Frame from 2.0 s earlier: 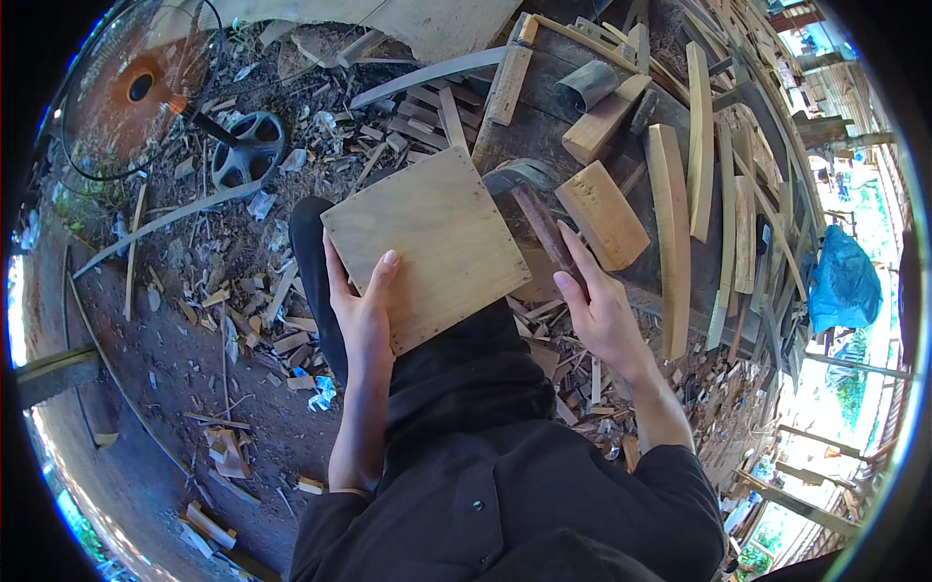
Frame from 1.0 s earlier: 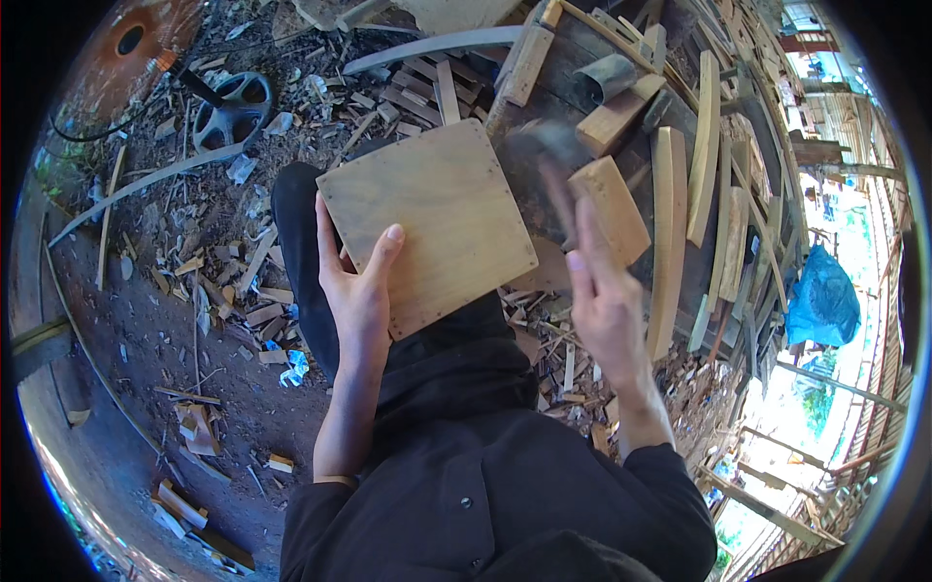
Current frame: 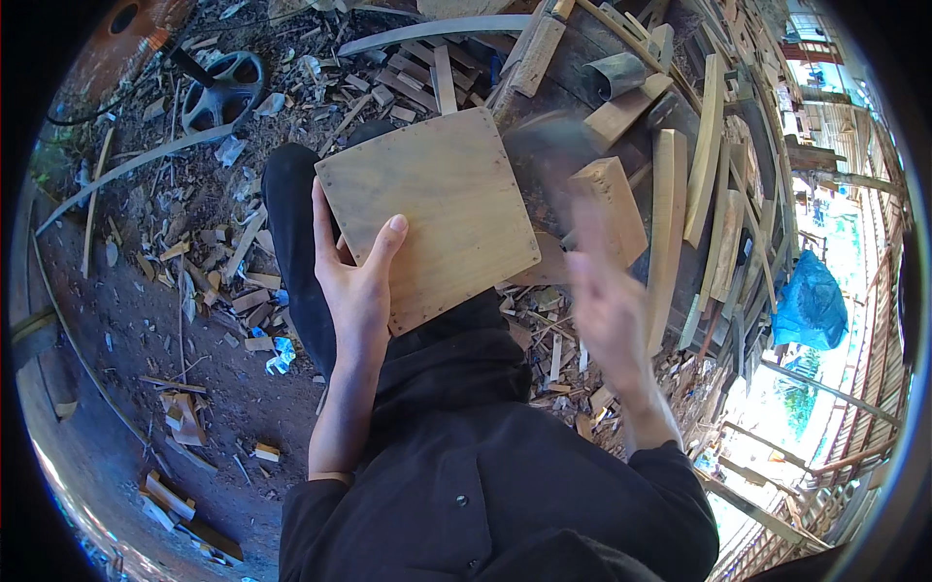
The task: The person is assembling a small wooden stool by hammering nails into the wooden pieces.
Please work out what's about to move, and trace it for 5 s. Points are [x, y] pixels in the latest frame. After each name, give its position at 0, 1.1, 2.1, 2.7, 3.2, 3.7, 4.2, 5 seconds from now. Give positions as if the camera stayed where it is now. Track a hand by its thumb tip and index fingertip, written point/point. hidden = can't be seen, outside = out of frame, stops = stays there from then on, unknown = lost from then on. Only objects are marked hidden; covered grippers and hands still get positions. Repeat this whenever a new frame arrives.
small wooden stool: [430, 217] [431, 216] [424, 215] [405, 219] [359, 244] [367, 236] [397, 226] [421, 214]
claw hammer with wooden handle: [575, 201] [602, 179] [662, 162] [636, 206] [624, 213] [643, 205] [647, 198] [542, 195]
left hand: [401, 218]/[322, 181] [404, 218]/[325, 179] [398, 218]/[321, 183] [357, 227]/[318, 184] [283, 257]/[292, 237] [295, 249]/[298, 239] [342, 234]/[301, 204] [379, 220]/[318, 183]
right hand: [590, 256]/[612, 205] [623, 243]/[653, 193] [611, 239]/[631, 180] [600, 249]/[653, 207] [605, 241]/[647, 219] [603, 238]/[641, 223] [634, 247]/[657, 221] [574, 259]/[578, 200]

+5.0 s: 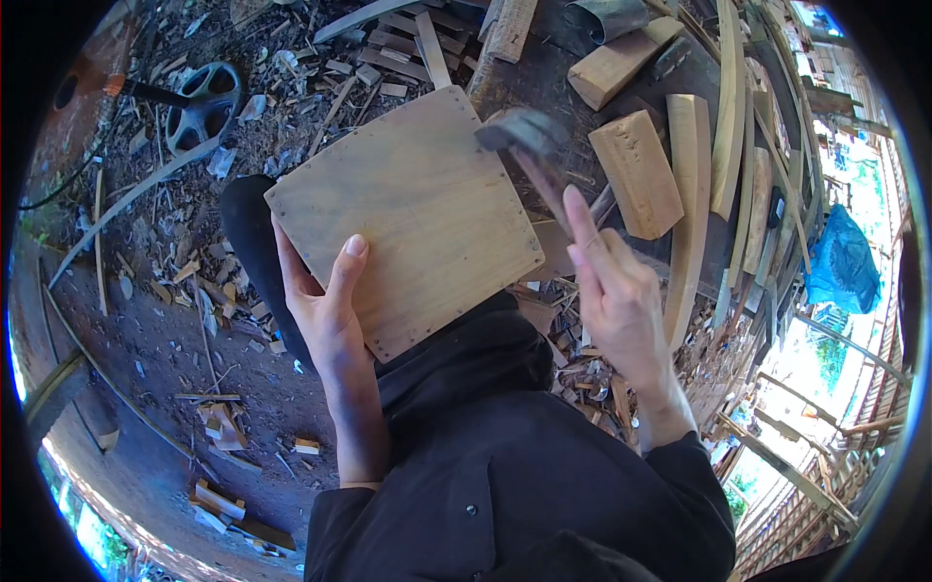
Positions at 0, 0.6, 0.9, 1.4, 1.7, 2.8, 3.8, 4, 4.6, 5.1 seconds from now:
small wooden stool: [408, 218] [412, 222] [413, 222] [413, 224] [414, 226] [419, 229] [414, 249] [408, 263] [412, 269] [414, 269]
claw hammer with wooden handle: [545, 182] [580, 157] [567, 162] [583, 148] [584, 171] [622, 166] [504, 188] [540, 218] [513, 214] [509, 209]
right hand: [588, 253]/[588, 189] [596, 243]/[587, 184] [605, 235]/[603, 175] [609, 221]/[606, 158] [617, 237]/[609, 182] [597, 215]/[616, 225] [479, 215]/[511, 238] [546, 233]/[533, 264] [551, 229]/[548, 248] [542, 224]/[537, 251]

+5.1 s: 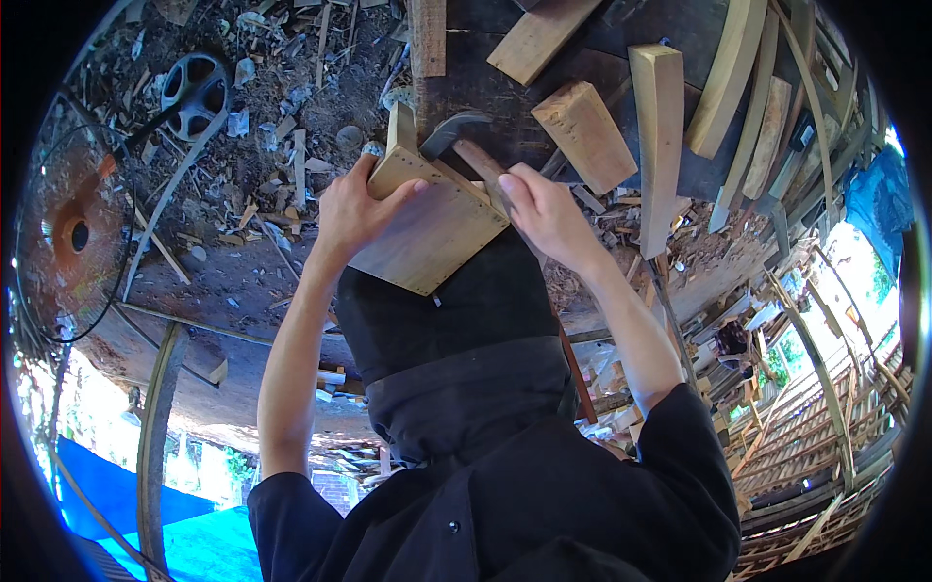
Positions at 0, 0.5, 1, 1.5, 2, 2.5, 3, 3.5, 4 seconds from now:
small wooden stool: [422, 215] [429, 219] [428, 220] [428, 222] [420, 219] [331, 250] [525, 207] [520, 160] [523, 138]
claw hammer with wooden handle: [482, 163] [498, 199] [519, 212] [505, 194] [565, 149] [587, 106] [703, 172] [647, 171] [554, 253]
left hand: [421, 186]/[379, 171] [429, 172]/[384, 167] [420, 151]/[387, 159] [412, 141]/[389, 167] [410, 167]/[386, 175] [387, 307]/[350, 267] [438, 308]/[457, 235] [447, 220]/[449, 163] [461, 140]/[451, 114]
right hand: [508, 177]/[512, 189] [524, 216]/[526, 218] [522, 224]/[525, 221] [516, 218]/[522, 220] [578, 174]/[557, 205] [573, 129]/[621, 99] [667, 195]/[646, 200] [590, 179]/[612, 204] [538, 281]/[539, 274]

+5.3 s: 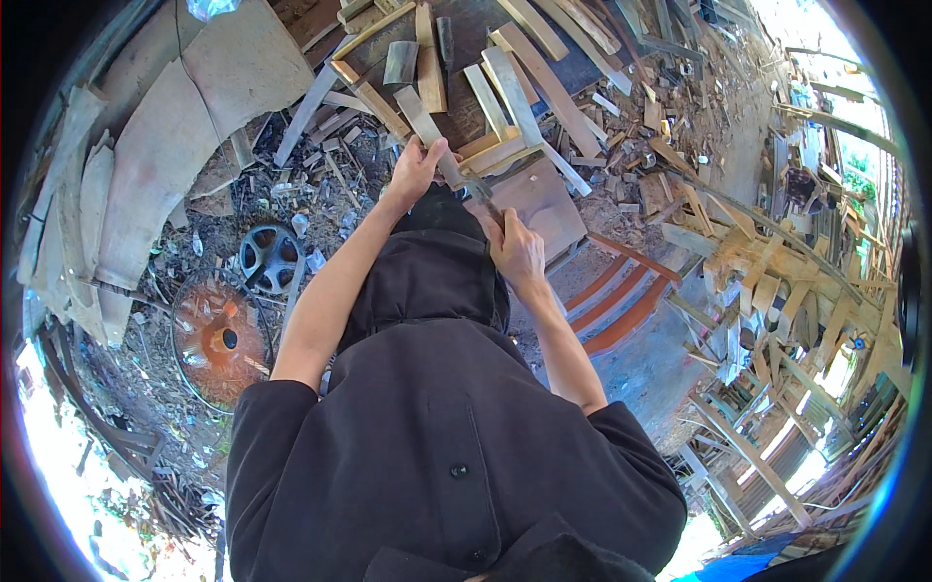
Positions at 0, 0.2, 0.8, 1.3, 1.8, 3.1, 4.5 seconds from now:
claw hammer with wooden handle: [488, 204] [488, 200] [504, 193] [503, 186] [495, 193] [506, 184] [555, 146]
left hand: [444, 139]/[442, 143] [444, 139]/[442, 142] [447, 132]/[449, 138] [448, 131]/[448, 135] [449, 132]/[448, 131] [454, 133]/[452, 131] [474, 159]/[450, 136]
right hand: [492, 222]/[505, 221] [490, 220]/[504, 224] [494, 207]/[508, 215] [500, 203]/[514, 208] [495, 206]/[511, 209] [500, 201]/[512, 208] [527, 140]/[542, 158]

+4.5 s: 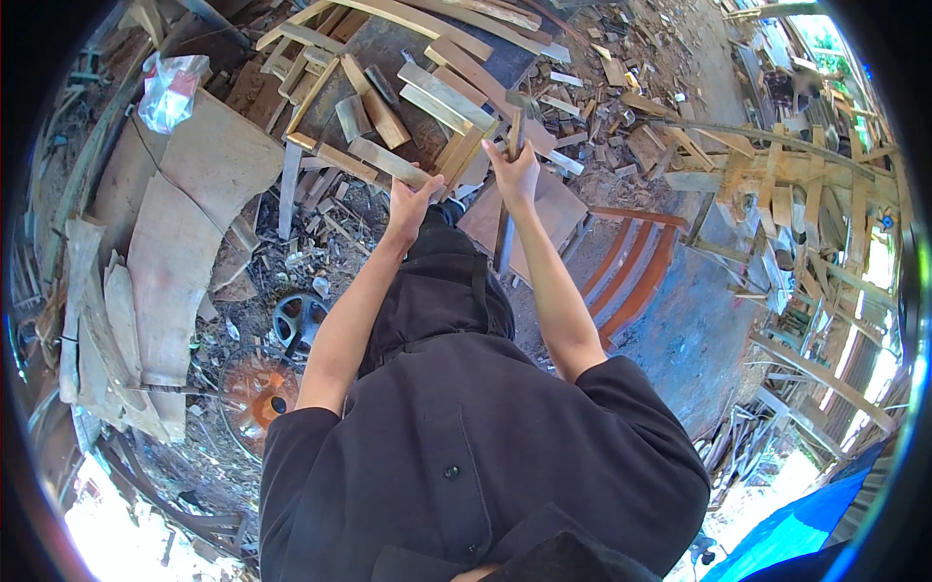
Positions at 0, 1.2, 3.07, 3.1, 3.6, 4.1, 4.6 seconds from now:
small wooden stool: [437, 138] [450, 179] [449, 245] [451, 239] [453, 231] [460, 227] [463, 226]
claw hammer with wooden handle: [514, 138] [544, 154] [507, 239] [509, 235] [477, 217] [477, 212] [468, 213]
left hand: [443, 178]/[417, 165] [445, 187]/[433, 164] [406, 243]/[403, 242] [408, 240]/[405, 240] [419, 229]/[420, 246] [426, 229]/[427, 246] [427, 228]/[429, 245]
right hand: [485, 143]/[507, 154] [529, 151]/[529, 163] [491, 264]/[503, 257] [493, 262]/[503, 254] [473, 238]/[479, 234] [458, 231]/[468, 228] [452, 231]/[462, 225]

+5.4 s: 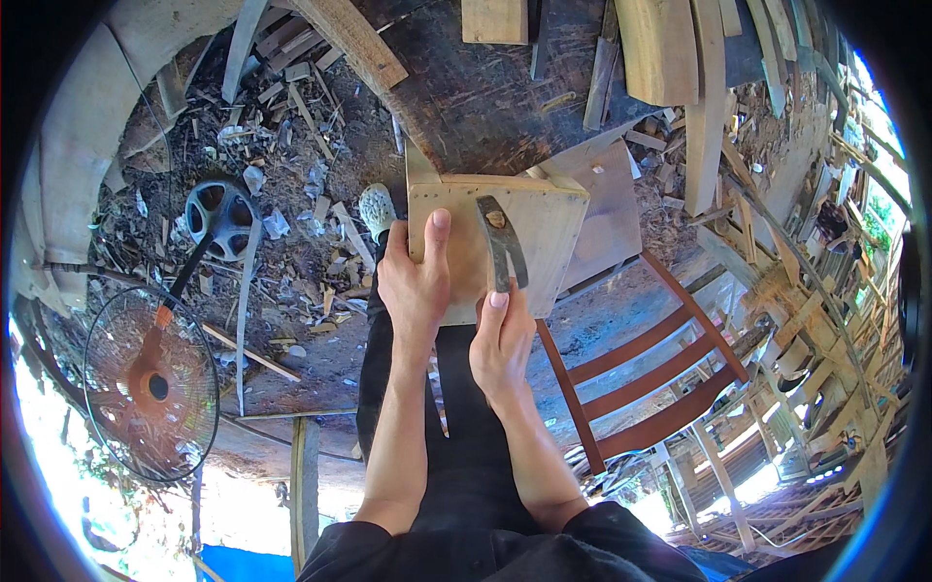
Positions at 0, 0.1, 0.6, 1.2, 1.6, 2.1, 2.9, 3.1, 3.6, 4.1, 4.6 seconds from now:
claw hammer with wooden handle: [501, 262] [504, 266] [528, 271] [567, 278] [562, 180] [587, 203] [625, 222] [559, 211] [669, 245] [582, 219] [701, 184]
left hand: [439, 211]/[428, 240] [437, 210]/[427, 239] [444, 203]/[434, 235] [451, 198]/[438, 232] [452, 189]/[429, 220] [449, 186]/[430, 218] [444, 183]/[427, 213] [440, 185]/[419, 210] [437, 186]/[422, 213] [430, 186]/[420, 216] [421, 191]/[417, 228]
right hand: [495, 287]/[487, 288] [492, 287]/[487, 288] [500, 286]/[500, 280] [552, 291]/[555, 284] [565, 211]/[585, 212] [555, 219]/[567, 214] [589, 256]/[594, 254] [577, 243]/[582, 247] [624, 265]/[614, 258] [589, 254]/[601, 249] [668, 159]/[704, 165]

